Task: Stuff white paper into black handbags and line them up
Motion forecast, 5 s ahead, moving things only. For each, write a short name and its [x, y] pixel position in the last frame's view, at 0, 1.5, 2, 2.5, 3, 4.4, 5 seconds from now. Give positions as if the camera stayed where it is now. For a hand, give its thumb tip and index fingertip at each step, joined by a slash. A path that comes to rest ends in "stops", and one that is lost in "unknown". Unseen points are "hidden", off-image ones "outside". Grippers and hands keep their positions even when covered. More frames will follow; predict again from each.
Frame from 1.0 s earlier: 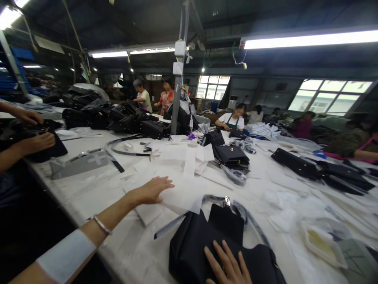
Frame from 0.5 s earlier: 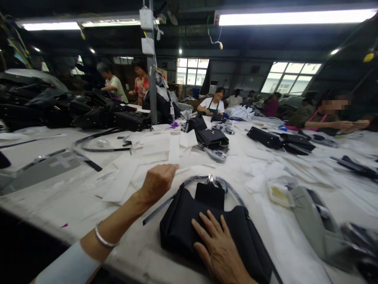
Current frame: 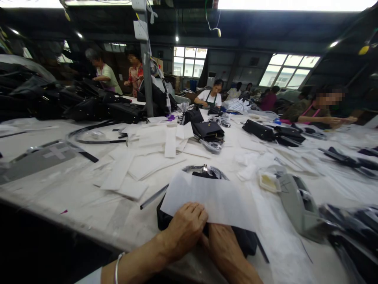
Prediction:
thin white paper sheet: [207, 200] [209, 201] [200, 188] [196, 190] [191, 193] [193, 198] [202, 193]
left hand: [202, 221]/[206, 215] [196, 218]/[199, 218] [190, 199]/[189, 204] [191, 203]/[191, 205] [190, 210]/[191, 213] [193, 217]/[204, 213] [188, 195]/[190, 197]
right hand: [198, 228]/[200, 217] [212, 236]/[215, 243] [203, 207]/[203, 206] [202, 209]/[200, 210] [206, 213]/[201, 219] [216, 222]/[203, 219] [208, 228]/[212, 239]

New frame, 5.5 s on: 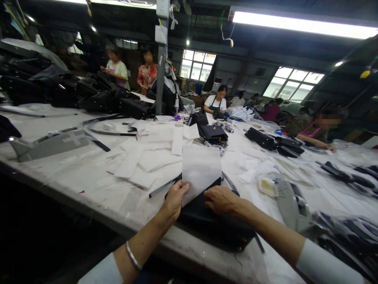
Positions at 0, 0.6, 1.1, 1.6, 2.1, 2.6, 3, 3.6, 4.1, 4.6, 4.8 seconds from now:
thin white paper sheet: [200, 172] [202, 173] [204, 197] [214, 195] [213, 197] [212, 195] [212, 196] [211, 199] [211, 203] stops
left hand: [192, 184]/[190, 184] [194, 188]/[195, 188] [203, 210]/[208, 208] [203, 213]/[209, 210] [205, 217]/[206, 220] [203, 210]/[205, 207] [205, 212]/[204, 209] [205, 212]/[205, 207] [204, 192]/[204, 192] [206, 189]/[201, 189] [205, 187]/[201, 189]
right hand: [207, 204]/[208, 205] [206, 200]/[213, 211] [216, 204]/[213, 207] [214, 209]/[207, 206] [210, 217]/[204, 206] [209, 213]/[204, 203] [210, 216]/[206, 201] [205, 195]/[201, 189] [207, 195]/[208, 188] [211, 189]/[214, 196] [214, 187]/[217, 186]

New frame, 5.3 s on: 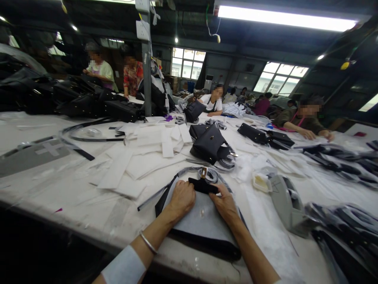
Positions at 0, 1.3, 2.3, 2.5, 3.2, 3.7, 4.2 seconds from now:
black handbag with strap: [200, 216] [199, 219] [200, 218] [199, 217] [200, 216] [192, 211] [200, 213]
left hand: [192, 189]/[193, 192] [198, 202]/[198, 209] [197, 234]/[207, 223] [199, 239]/[208, 221] [201, 237]/[207, 225] [196, 231]/[203, 221] [200, 231]/[202, 225]
right hand: [212, 193]/[209, 183] [202, 204]/[202, 207] [204, 205]/[203, 205] [204, 204]/[203, 204] [203, 217]/[200, 215] [200, 214]/[199, 213] [203, 221]/[200, 219]

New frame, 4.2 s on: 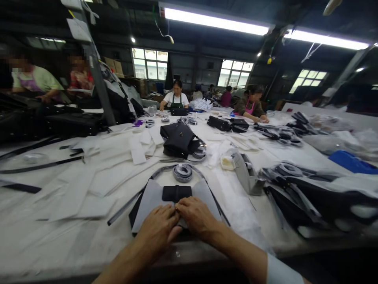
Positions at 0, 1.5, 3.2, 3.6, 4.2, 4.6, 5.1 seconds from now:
black handbag with strap: [176, 208] [175, 209] hidden hidden [175, 214] [176, 217] [177, 211]
flat white foam strip: hidden hidden [160, 155] [179, 155] [168, 195] [177, 209] [175, 211]
left hand: [177, 224]/[179, 218] [189, 201]/[193, 187] unknown
right hand: [179, 214]/[177, 214] [196, 186]/[197, 189] [167, 155]/[165, 149] [185, 153]/[182, 153] [187, 197]/[178, 193] [191, 219]/[173, 209] [187, 223]/[172, 213]

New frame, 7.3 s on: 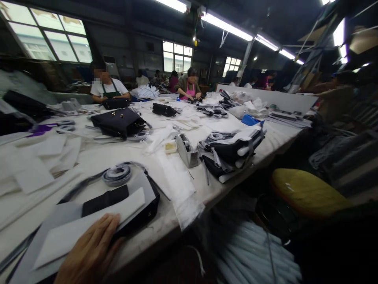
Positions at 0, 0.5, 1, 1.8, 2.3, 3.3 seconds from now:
flat white foam strip: [94, 228] [99, 223] [102, 220] [104, 224] [102, 223] [97, 215]
white foam tube: hidden hidden [136, 258] [96, 257] [95, 257] [94, 241]
left hand: [118, 241]/[119, 217] [112, 235]/[120, 215] [107, 233]/[112, 226] [118, 234]/[123, 216] [121, 235]/[126, 216] [116, 225]/[121, 211]

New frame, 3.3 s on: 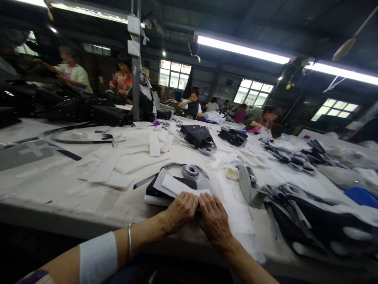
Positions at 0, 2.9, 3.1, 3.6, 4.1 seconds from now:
black handbag with strap: [182, 192] [177, 171] [181, 178] [184, 186] [182, 183]
flat white foam strip: [185, 189] [171, 169] [181, 178] [186, 188] [184, 185]
white foam tube: [179, 204] [178, 180] [182, 189] [176, 190] [176, 190]
left hand: [193, 205]/[197, 197] [179, 178]/[182, 168] [192, 188]/[196, 180] [195, 199]/[199, 194] [189, 196]/[196, 192]
right hand: [203, 210]/[197, 198] [202, 198]/[198, 187] [204, 222]/[200, 204] [206, 174]/[204, 176] unknown

